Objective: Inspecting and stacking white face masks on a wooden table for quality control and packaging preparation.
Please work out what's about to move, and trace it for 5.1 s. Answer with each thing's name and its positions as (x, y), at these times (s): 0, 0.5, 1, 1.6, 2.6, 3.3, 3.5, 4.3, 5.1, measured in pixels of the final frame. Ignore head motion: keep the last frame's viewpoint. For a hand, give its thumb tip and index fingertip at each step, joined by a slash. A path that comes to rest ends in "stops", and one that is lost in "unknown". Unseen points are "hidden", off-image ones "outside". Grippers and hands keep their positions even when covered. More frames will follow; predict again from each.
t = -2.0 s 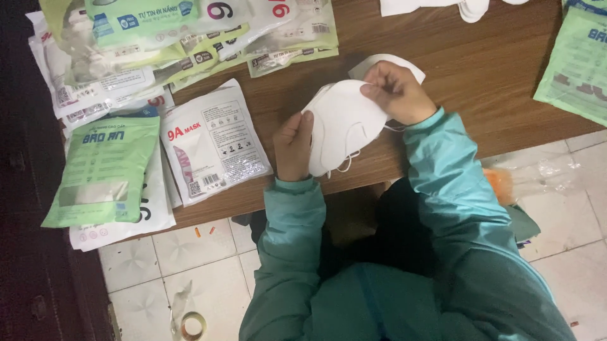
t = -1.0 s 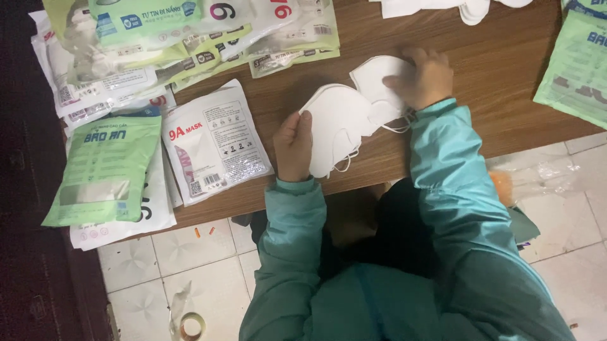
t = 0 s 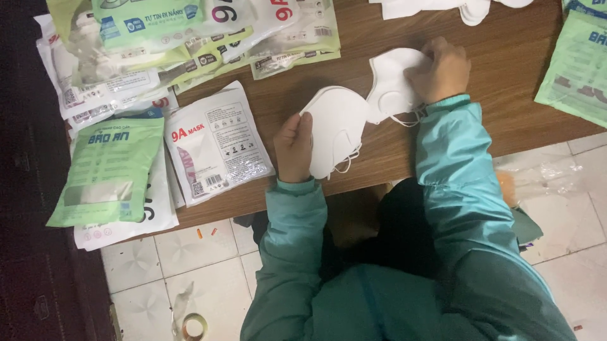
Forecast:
white folded mask: (396, 83) (397, 72) (345, 129) (338, 131) (336, 129) hidden hidden hidden hidden
white folded mask: hidden hidden (409, 71) (390, 81) (399, 67) (350, 129) (343, 128) (337, 128) (328, 126)
white folded mask: hidden hidden hidden hidden hidden (403, 68) (403, 68) (394, 77) (380, 94)
right hand: (415, 72)/(424, 55) (422, 53)/(430, 48) (351, 101)/(357, 101) (392, 67)/(394, 61) (418, 60)/(434, 35) (359, 107)/(361, 96) (350, 109)/(354, 100) (397, 72)/(420, 47) (392, 81)/(396, 58)

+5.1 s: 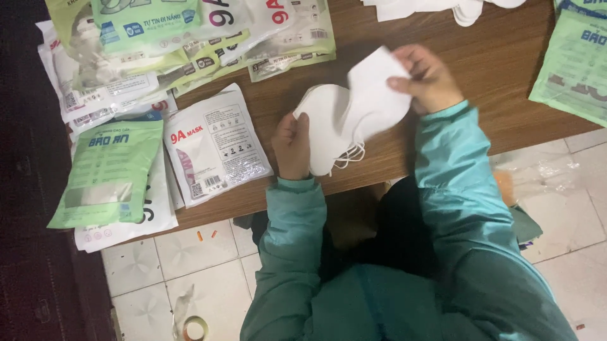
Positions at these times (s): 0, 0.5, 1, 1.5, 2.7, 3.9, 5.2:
stack of white masks: (326, 128) (333, 128) (335, 129) (337, 129) (337, 140) (335, 144) (333, 118)
white folded mask: (377, 95) (339, 126) (338, 129) (340, 129) (337, 134) (333, 138) (334, 116)
left hand: (303, 116)/(308, 112) (308, 115)/(311, 108) (314, 116)/(314, 108) (312, 118)/(308, 105) (320, 129)/(327, 118) (319, 136)/(326, 126) (319, 105)/(322, 95)
right hand: (388, 82)/(392, 59) (342, 112)/(344, 86) (339, 115)/(343, 89) (341, 113)/(345, 91) outside outside (394, 26)/outside

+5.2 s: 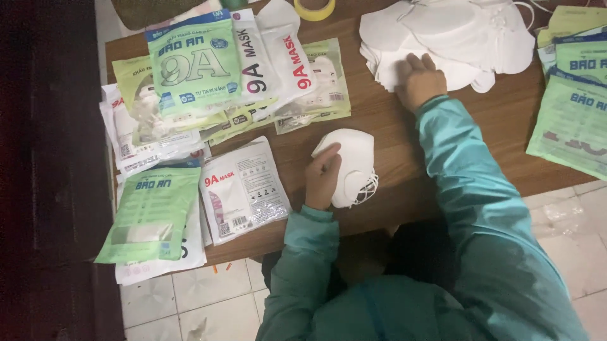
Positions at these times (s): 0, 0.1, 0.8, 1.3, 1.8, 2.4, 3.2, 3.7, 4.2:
white folded mask: hidden hidden hidden (397, 61) (397, 62) (345, 171) stops
large pile of white masks: (448, 40) (448, 40) (454, 59) (454, 61) (442, 84) stops
left hand: (337, 155)/(339, 146) (339, 156)/(341, 146) (336, 156)/(342, 145) (336, 155)/(339, 144) (332, 153)/(335, 142) (327, 157)/(333, 161) (325, 158)/(335, 165) (328, 159)/(337, 161) (323, 158)/(326, 173)
right hand: (401, 86)/(402, 63) (407, 81)/(404, 62) (393, 92)/(401, 71) (384, 84)/(396, 66) (410, 73)/(414, 65) (351, 141)/(349, 141) (429, 91)/(434, 75) (421, 63)/(426, 56) unknown

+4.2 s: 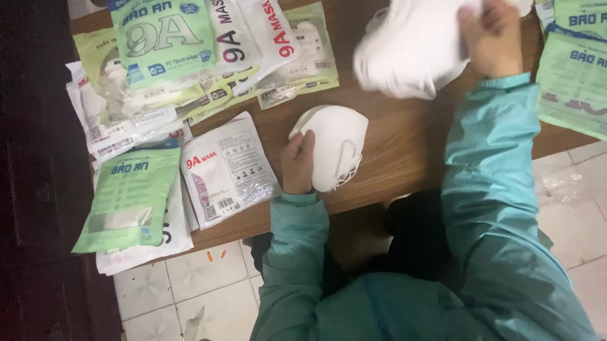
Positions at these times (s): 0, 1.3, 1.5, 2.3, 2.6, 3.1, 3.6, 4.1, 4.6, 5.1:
stack of white masks: (332, 147) (328, 153) (331, 152) (329, 147) (333, 149) (338, 151) (323, 146) (323, 148) (321, 151) (324, 137)
white folded mask: (337, 147) (325, 157) hidden hidden hidden hidden hidden hidden hidden hidden
white folded mask: hidden (367, 135) (348, 144) (335, 147) (337, 149) (344, 151) (329, 146) hidden hidden hidden
white folded mask: hidden hidden hidden (420, 78) (420, 78) (426, 76) (387, 78) (267, 155) (284, 152) hidden
small bunch of white masks: hidden (420, 90) (420, 90) (416, 93) (435, 72) (423, 82) stops
left hand: (311, 133)/(315, 148) (310, 138)/(316, 145) (314, 137)/(318, 142) (303, 137)/(313, 140) (309, 137)/(316, 138) (317, 138)/(323, 148) (305, 136)/(300, 158) (308, 135)/(317, 137) (302, 137)/(303, 132) (297, 145)/(302, 136)

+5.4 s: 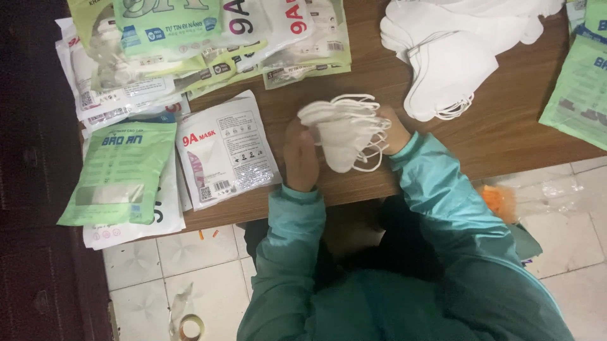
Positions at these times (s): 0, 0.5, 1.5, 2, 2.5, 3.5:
stack of white masks: (343, 131) (344, 132) (349, 146) (351, 101) (308, 149) (319, 148)
left hand: (303, 130)/(311, 108) (305, 127)/(315, 101) (330, 139)/(317, 105) (306, 122)/(276, 109) (278, 106)/(274, 118) (287, 117)/(313, 115)
right hand: (344, 130)/(351, 127) (344, 121)/(344, 114) (364, 113)/(360, 91) (366, 97)/(379, 81) (323, 162)/(332, 136) (339, 138)/(332, 127)

